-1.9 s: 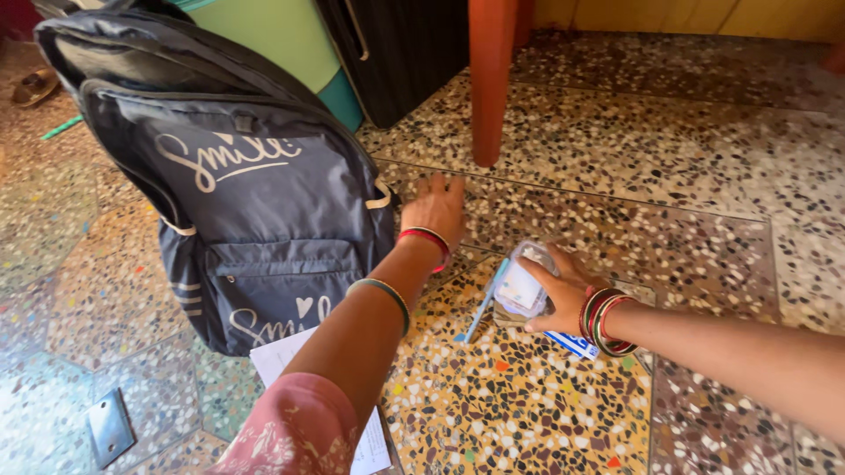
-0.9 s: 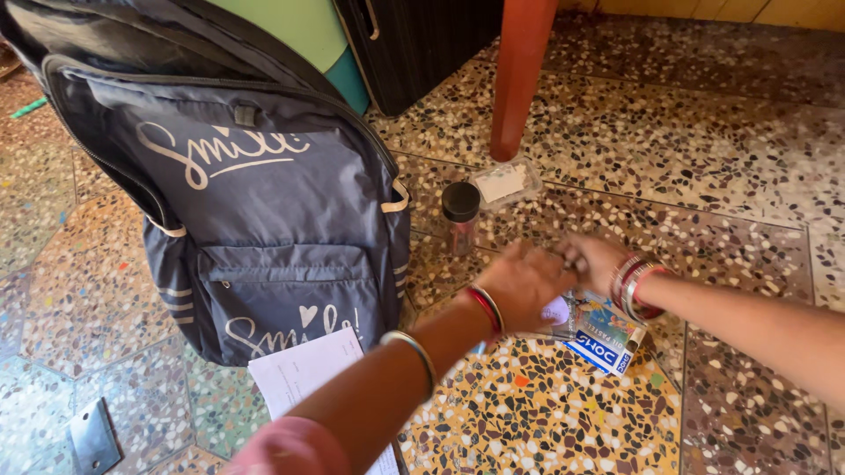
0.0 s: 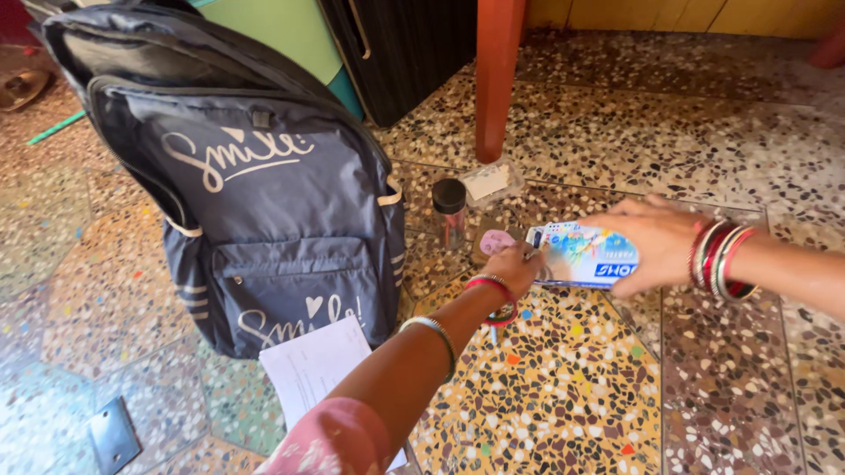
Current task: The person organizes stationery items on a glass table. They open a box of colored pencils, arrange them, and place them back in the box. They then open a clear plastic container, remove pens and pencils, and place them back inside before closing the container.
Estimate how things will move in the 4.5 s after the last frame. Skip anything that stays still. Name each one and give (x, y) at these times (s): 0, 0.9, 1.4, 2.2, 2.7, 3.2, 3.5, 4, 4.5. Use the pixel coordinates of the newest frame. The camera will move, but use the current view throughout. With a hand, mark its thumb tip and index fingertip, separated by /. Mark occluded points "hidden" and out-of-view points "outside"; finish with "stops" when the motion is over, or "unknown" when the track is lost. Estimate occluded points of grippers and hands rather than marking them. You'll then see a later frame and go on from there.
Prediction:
DOMS oil pastel box: (588, 255) (669, 243) (706, 285) (737, 323) (737, 323) (737, 323) (737, 323) (737, 323) (741, 266)
white plastic pastel tray: (535, 251) (539, 246) (532, 245) (532, 291) (583, 214) (584, 249) (584, 255) (602, 256) (558, 247)
dark green pastel: hidden (569, 240) (551, 244) (553, 312) stops
left hand: (544, 255)/(530, 252) (503, 254)/(508, 254) (489, 242)/(485, 224) (485, 354)/(483, 310) (482, 334)/(463, 290) (501, 339)/(484, 289) (505, 339)/(484, 290) (554, 253)/(548, 239) (534, 231)/(528, 210)
right hand: (618, 299)/(572, 224) (703, 276)/(629, 201) (690, 295)/(649, 231) (583, 288)/(561, 280) (629, 234)/(627, 221) (623, 267)/(580, 248) (625, 276)/(589, 263) (652, 248)/(637, 248) (738, 349)/(704, 299)

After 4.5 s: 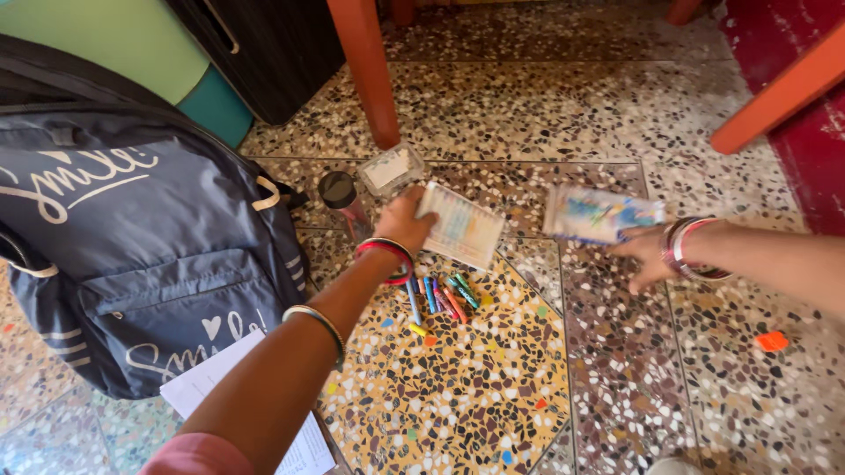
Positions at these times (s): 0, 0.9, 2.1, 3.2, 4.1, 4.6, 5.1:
DOMS oil pastel box: (603, 216) (620, 205) stops
white plastic pastel tray: (461, 226) (487, 247) (481, 245) (479, 242) (476, 244) (466, 250) (473, 250)
dark green pastel: (466, 288) (466, 288) (466, 288) (466, 288) (466, 288) (466, 288) (462, 260)
left hand: (434, 214)/(427, 194) (430, 286)/(429, 270) (439, 270)/(439, 257) (450, 228)/(445, 221) (448, 233)/(454, 229) (439, 263)/(445, 259) (450, 291)/(453, 270)
right hand: (632, 290)/(601, 249) (537, 282)/(506, 244) (482, 275)/(476, 266) (473, 255)/(471, 217) (473, 267)/(470, 214) (467, 278)/(471, 256) (479, 291)/(479, 284)

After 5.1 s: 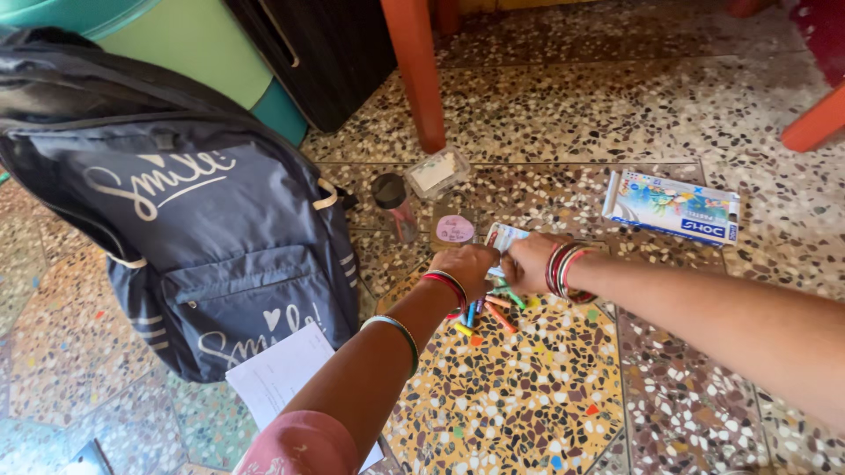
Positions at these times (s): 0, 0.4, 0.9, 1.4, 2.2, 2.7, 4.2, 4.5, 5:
white plastic pastel tray: (511, 247) (525, 258) (519, 252) (518, 255) (512, 254) (523, 263) (525, 267) (512, 260) (517, 261)
dark green pastel: (499, 257) (495, 237) hidden hidden (490, 242) (500, 244) hidden (495, 240) (495, 242)
light green pastel: (511, 296) (511, 296) (511, 296) (511, 296) (511, 296) (502, 291) hidden (499, 245) (501, 246)
left hand: (488, 287)/(490, 266) (492, 252)/(482, 234) (492, 251)/(487, 235) (484, 238)/(489, 238) (495, 281)/(501, 280) (488, 277)/(487, 271) (494, 255)/(503, 242) (476, 282)/(480, 265) (477, 316)/(482, 279)
right hand: (516, 288)/(516, 280) (522, 246)/(507, 220) (516, 276)/(510, 219) (521, 280)/(525, 237) (535, 288)/(508, 235) (538, 284)/(514, 232) (541, 289)/(521, 241) (525, 288)/(510, 252) (543, 292)/(521, 252)

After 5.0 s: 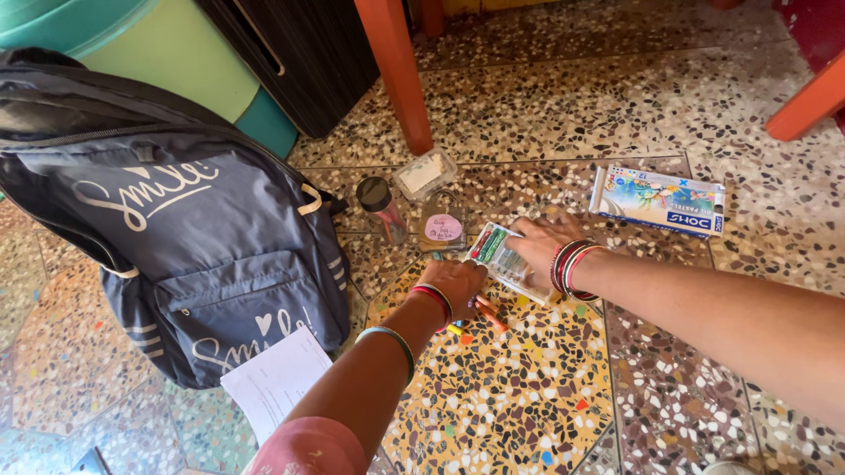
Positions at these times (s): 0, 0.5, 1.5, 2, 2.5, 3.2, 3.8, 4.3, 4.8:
white plastic pastel tray: (508, 261) (521, 267) (518, 266) (493, 257) (492, 252) (493, 257) (509, 263) (522, 264) (522, 267)
blue pastel: (461, 310) (461, 310) (461, 310) (461, 310) (461, 310) (461, 310) (472, 299) (488, 274) (504, 249)
left hand: (471, 317)/(475, 279) (491, 265)/(504, 235) (487, 264)/(500, 247) (448, 300)/(452, 270) (449, 326)/(429, 265) (452, 290)/(453, 275) (476, 318)/(464, 285) (499, 257)/(482, 243) (498, 253)/(502, 239)
right hand: (534, 292)/(513, 252) (537, 287)/(523, 240) (540, 291)/(524, 247) (498, 297)/(486, 266) (487, 302)/(477, 274) (506, 287)/(492, 269) (525, 265)/(510, 253) (544, 276)/(529, 239) (540, 276)/(529, 234)

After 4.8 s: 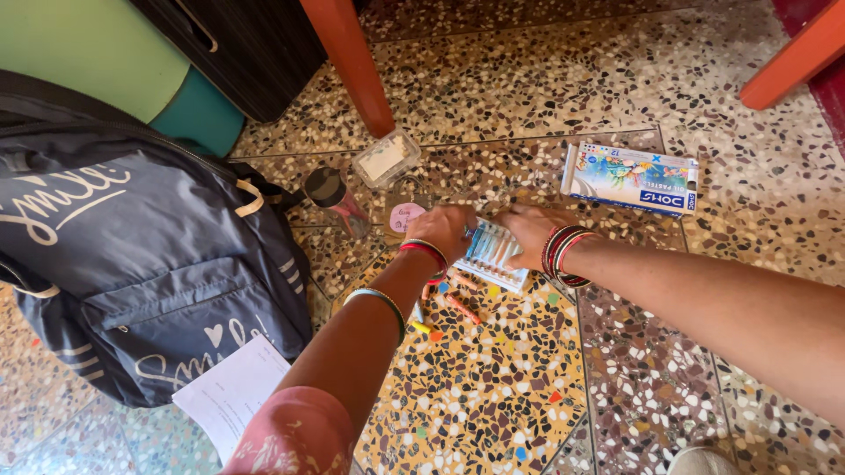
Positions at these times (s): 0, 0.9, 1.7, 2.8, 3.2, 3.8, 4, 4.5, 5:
white plastic pastel tray: (492, 256) (485, 253) (498, 257) (489, 254) (465, 248) (464, 243) (466, 246) (482, 247) (481, 255)
blue pastel: (473, 237) (478, 242) hidden (488, 248) hidden hidden hidden (475, 243) hidden
orange pastel: (463, 309) (463, 309) hidden (497, 252) hidden hidden hidden (484, 242) hidden
peach pastel: (466, 281) (466, 281) (466, 281) (466, 281) (466, 281) (466, 281) (466, 281) (466, 265) (465, 250)
left hand: (467, 243)/(471, 227) (464, 291)/(468, 276) (485, 243)/(473, 245) (456, 254)/(456, 249) (426, 284)/(431, 262) (424, 304)/(436, 274) (422, 305)/(430, 275) (434, 300)/(446, 276) (448, 276)/(448, 261)
right hand: (511, 265)/(499, 220) (511, 268)/(497, 242) (518, 264)/(502, 228) (505, 273)/(492, 242) (475, 288)/(456, 272) (463, 291)/(459, 281) (461, 294)/(459, 281) (470, 296)/(471, 292) (486, 253)/(480, 254)

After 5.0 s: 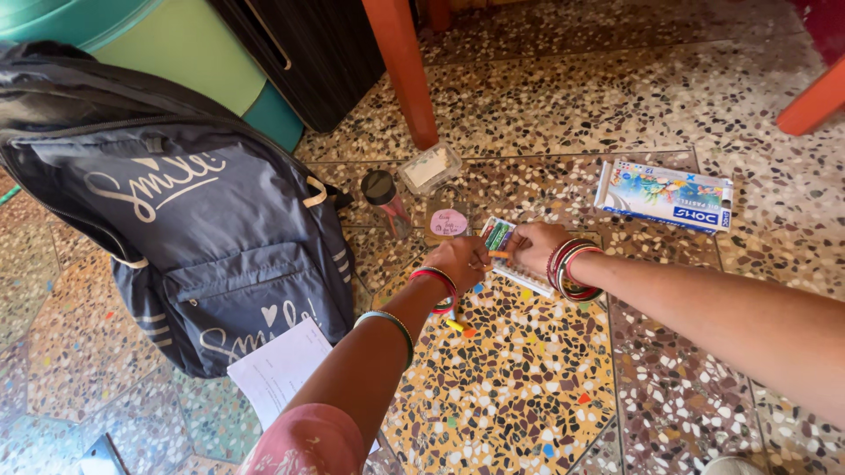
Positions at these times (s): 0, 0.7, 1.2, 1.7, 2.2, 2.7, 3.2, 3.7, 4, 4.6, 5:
peach pastel: (499, 255) (520, 249) (529, 245) (525, 246) (523, 247) (522, 250) hidden hidden hidden hidden hidden
left hand: (483, 275)/(484, 261) (510, 242)/(506, 237) (518, 259)/(514, 252) (517, 265)/(511, 256) (519, 266)/(511, 252) (528, 278)/(516, 247) (518, 265)/(523, 247) (516, 264)/(522, 245) (518, 262)/(526, 244) (514, 261)/(520, 248) (518, 261)/(520, 249)
right hand: (520, 257)/(514, 258) (532, 240)/(532, 223) (543, 237)/(532, 231) (534, 235)/(531, 227) (542, 236)/(534, 230) (549, 238)/(538, 231) (546, 249)/(535, 235) (549, 251)/(534, 237) (549, 247)/(533, 230) (546, 247)/(534, 228) (551, 245)/(533, 238)

